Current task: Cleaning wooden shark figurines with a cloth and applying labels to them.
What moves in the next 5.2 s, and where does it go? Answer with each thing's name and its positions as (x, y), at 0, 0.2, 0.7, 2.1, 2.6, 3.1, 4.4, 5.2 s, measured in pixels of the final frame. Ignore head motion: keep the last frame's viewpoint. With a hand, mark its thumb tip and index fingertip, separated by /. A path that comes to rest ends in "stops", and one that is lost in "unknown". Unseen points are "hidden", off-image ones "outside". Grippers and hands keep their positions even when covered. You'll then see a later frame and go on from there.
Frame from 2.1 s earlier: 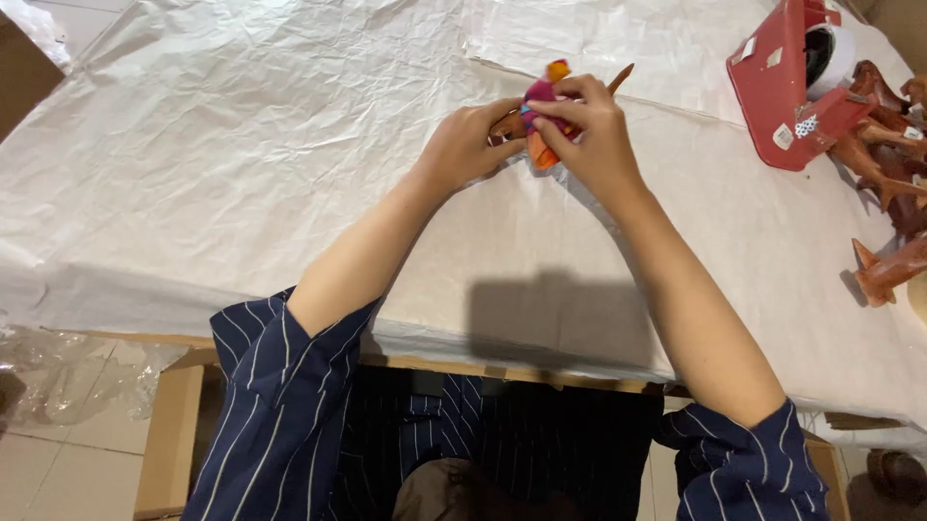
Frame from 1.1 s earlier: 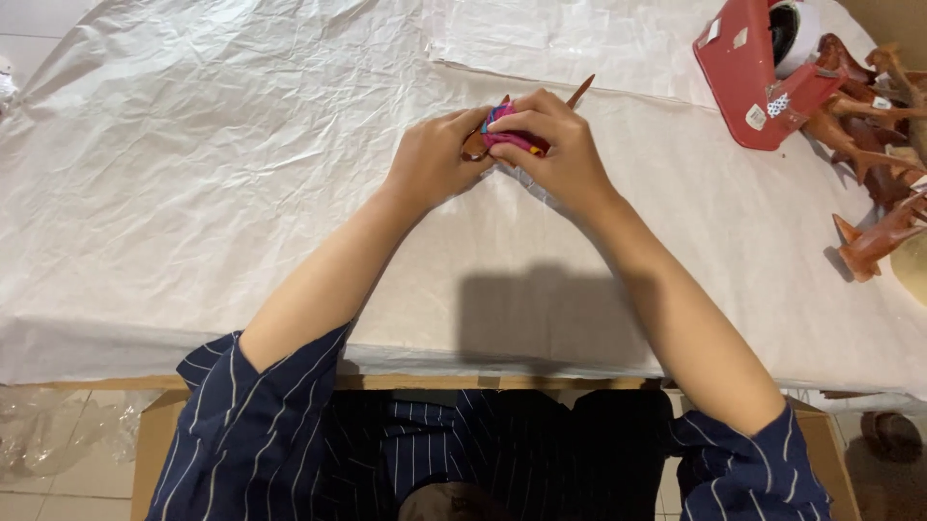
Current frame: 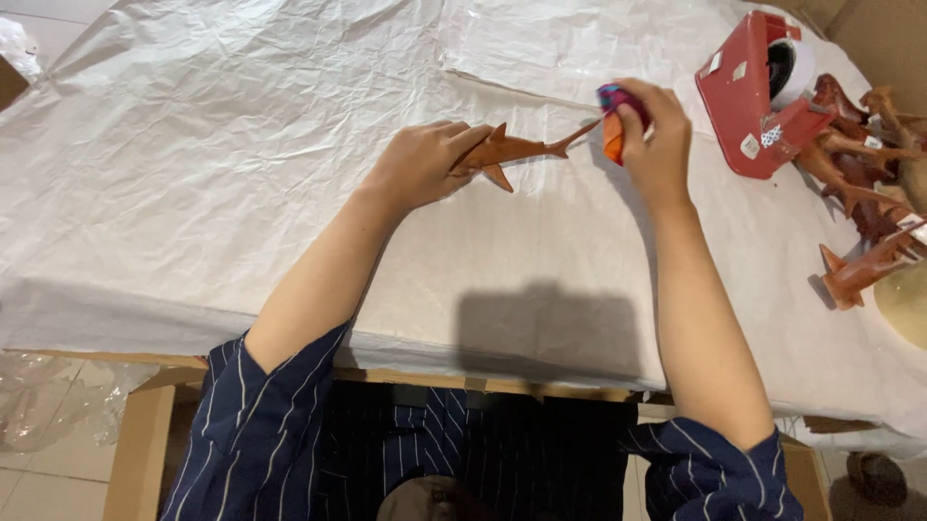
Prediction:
wooden shark figurine: (511, 149) (509, 147) (509, 146) (500, 110) (506, 119) (512, 119) (506, 127) (502, 137)
multicolored pink cloth: (617, 117) (558, 156) (567, 163) (616, 95) (570, 126) (571, 128) (546, 109) (571, 116)
left hand: (467, 167)/(489, 133) (475, 174)/(489, 128) (490, 160)/(489, 124) (468, 124)/(470, 93) (476, 136)/(476, 106) (478, 133)/(476, 109) (482, 132)/(478, 135) (493, 168)/(476, 93)
right hand: (625, 108)/(615, 83) (547, 166)/(536, 137) (546, 168)/(547, 145) (644, 78)/(625, 108) (559, 121)/(555, 111) (566, 106)/(573, 132) (559, 124)/(538, 97) (591, 119)/(577, 100)

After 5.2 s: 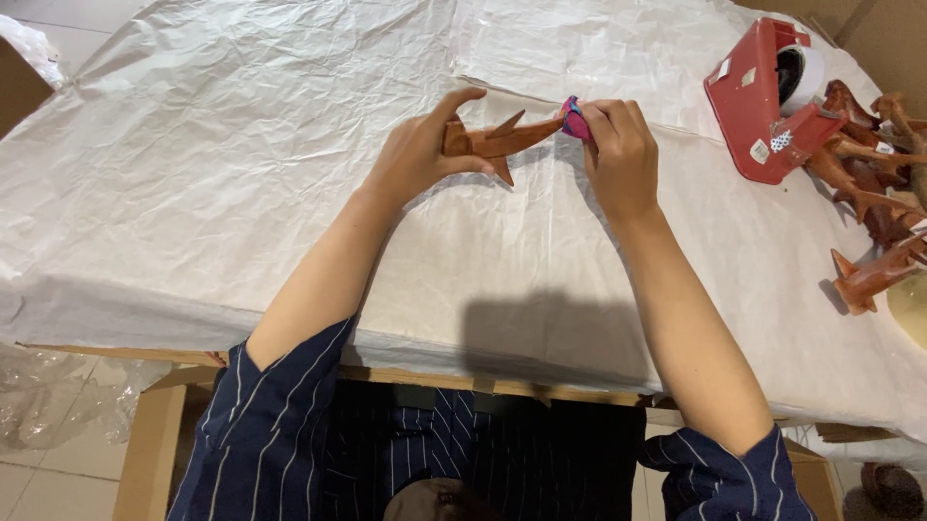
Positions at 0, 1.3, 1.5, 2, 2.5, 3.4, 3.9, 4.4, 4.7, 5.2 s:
wooden shark figurine: (507, 142) (507, 149) (508, 153) (510, 159) (511, 160) (527, 161) (514, 149) (504, 159) (505, 162) (516, 156)
multicolored pink cloth: (575, 122) (574, 133) (558, 145) (544, 147) (540, 145) (592, 159) (643, 122) (527, 159) (536, 161) (563, 159)
left hand: (498, 172)/(481, 99) (489, 159)/(460, 153) (491, 160)/(462, 156) (494, 173)/(470, 158) (506, 180)/(486, 146) (504, 176)/(486, 146) (491, 159)/(461, 150) (494, 172)/(477, 151) stops
right hand: (595, 124)/(581, 106) (566, 137)/(568, 124) (549, 154)/(554, 140) (544, 147)/(542, 145) (530, 144)/(521, 139) (572, 170)/(576, 160) (648, 113)/(640, 108) (522, 154)/(514, 161) (519, 166)/(521, 154) (552, 163)/(558, 151)

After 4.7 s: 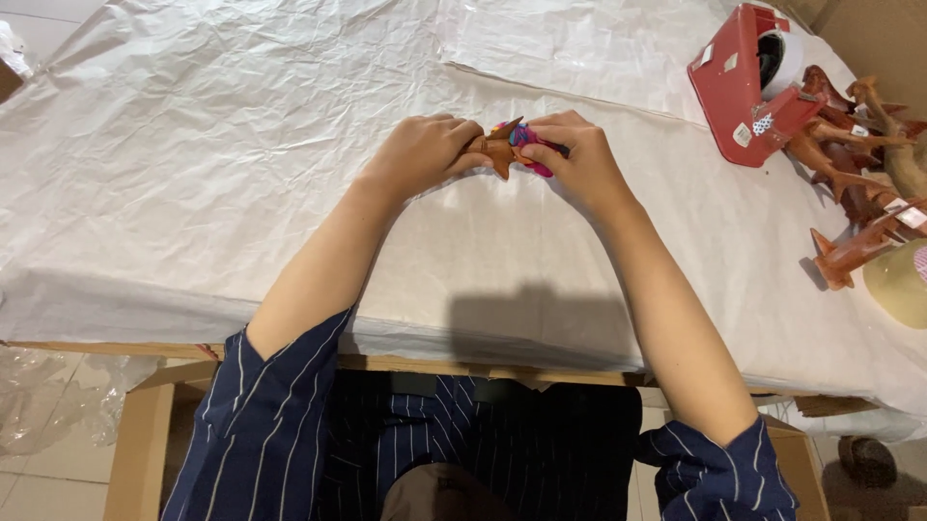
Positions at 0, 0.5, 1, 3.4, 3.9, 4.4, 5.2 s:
wooden shark figurine: (503, 149) (513, 142) (508, 143) (505, 141) (512, 132) (526, 141) (519, 148)
multicolored pink cloth: (533, 148) (559, 145) (604, 127) (604, 152) (604, 152) (576, 129) (551, 138)
left hand: (493, 163)/(474, 140) (491, 158)/(474, 135) (483, 157)/(472, 126) (483, 152)/(471, 127) (485, 150)/(471, 125) (507, 173)/(501, 130) (500, 174)/(499, 132)
right hand: (518, 152)/(519, 140) (548, 149)/(554, 137) (601, 119)/(605, 114) unknown

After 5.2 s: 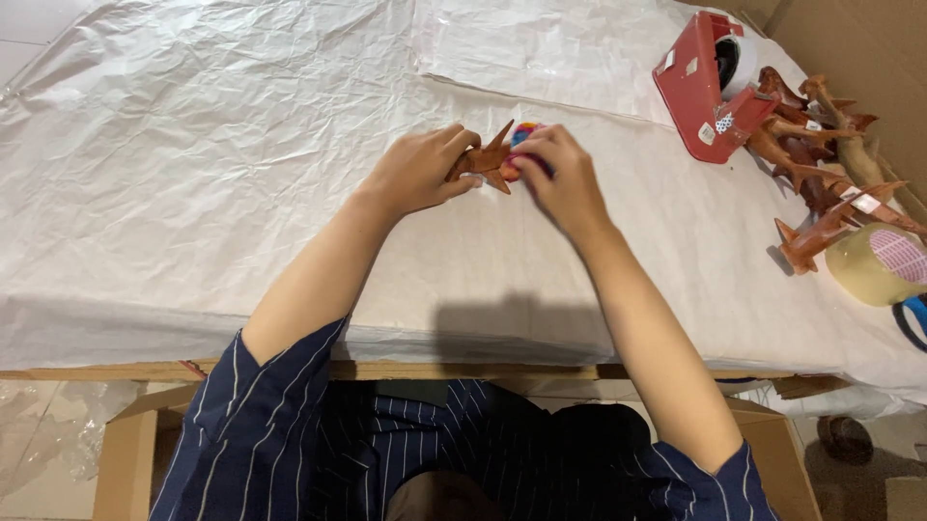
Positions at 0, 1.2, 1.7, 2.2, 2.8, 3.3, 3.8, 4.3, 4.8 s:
wooden shark figurine: (492, 159) (472, 157) (473, 160) (469, 161) (467, 163) stops
multicolored pink cloth: (521, 149) (503, 154) (503, 157) (497, 159) (495, 161) stops
left hand: (476, 185)/(473, 145) (475, 183)/(478, 138) (475, 185)/(478, 139) (474, 187)/(477, 141) (474, 189)/(475, 143) (473, 191)/(484, 125) (481, 189)/(491, 123) stops
right hand: (512, 159)/(512, 152) (498, 176)/(484, 149) (493, 177)/(485, 151) (490, 180)/(480, 153) (489, 183)/(478, 155) (487, 185)/(476, 152) (485, 182)/(478, 146) (482, 175)/(485, 153) (480, 181)/(482, 154)

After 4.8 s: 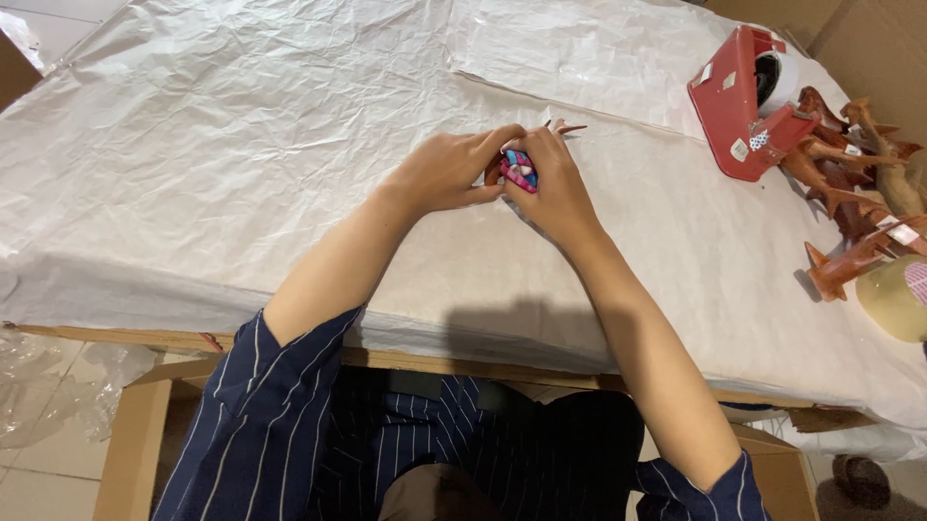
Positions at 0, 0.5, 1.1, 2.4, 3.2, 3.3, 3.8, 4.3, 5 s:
wooden shark figurine: (495, 169) (499, 172) (525, 155) (572, 112) (517, 97) (516, 107) (537, 126) (540, 125) (530, 136)
multicolored pink cloth: (520, 168) (515, 165) (554, 144) (613, 133) (573, 140) (582, 137) (577, 147) (566, 158) (559, 130)
left hand: (502, 193)/(522, 130) (501, 191)/(523, 124) (506, 168)/(520, 129) (523, 201)/(539, 135) (485, 131)/(490, 100) (484, 131)/(489, 105) (514, 148)/(508, 122) (516, 150)/(511, 120) (515, 152)/(506, 133)
right hand: (504, 182)/(508, 154) (499, 171)/(507, 148) (550, 142)/(558, 129) (599, 118)/(612, 114) (558, 135)/(564, 147) (570, 134)/(576, 138) (577, 125)/(570, 132) (559, 129)/(547, 170) (539, 143)/(544, 117)

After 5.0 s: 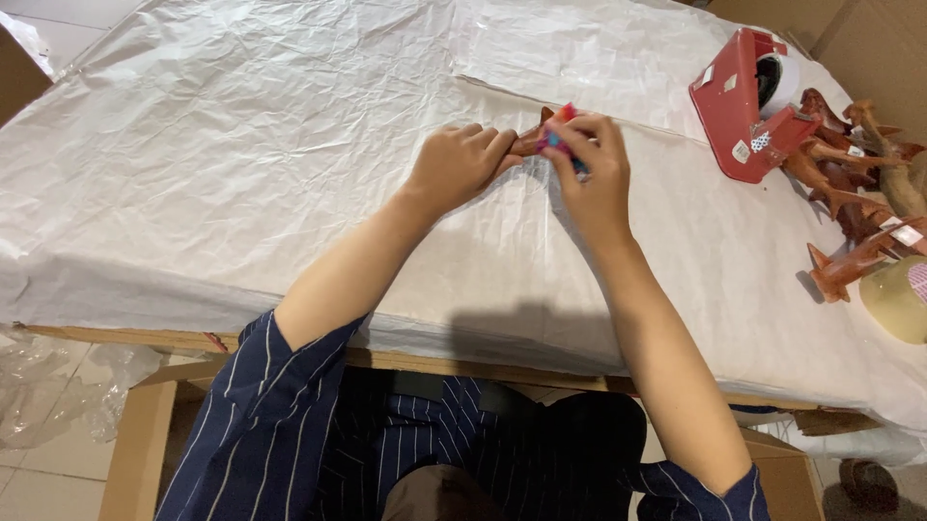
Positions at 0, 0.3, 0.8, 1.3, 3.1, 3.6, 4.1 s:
wooden shark figurine: (532, 140) (526, 138) (526, 151) (536, 170) (518, 148) stops
multicolored pink cloth: (561, 135) (557, 139) (567, 153) (574, 161) (554, 159) stops
left hand: (517, 156)/(509, 138) (515, 153)/(506, 132) (511, 158)/(499, 148) (523, 171)/(507, 162) (551, 412)/(578, 432) (458, 464)/(475, 469) outside
right hand: (541, 148)/(546, 122) (544, 140)/(549, 122) (538, 153)/(555, 130) (549, 155)/(551, 149) stops

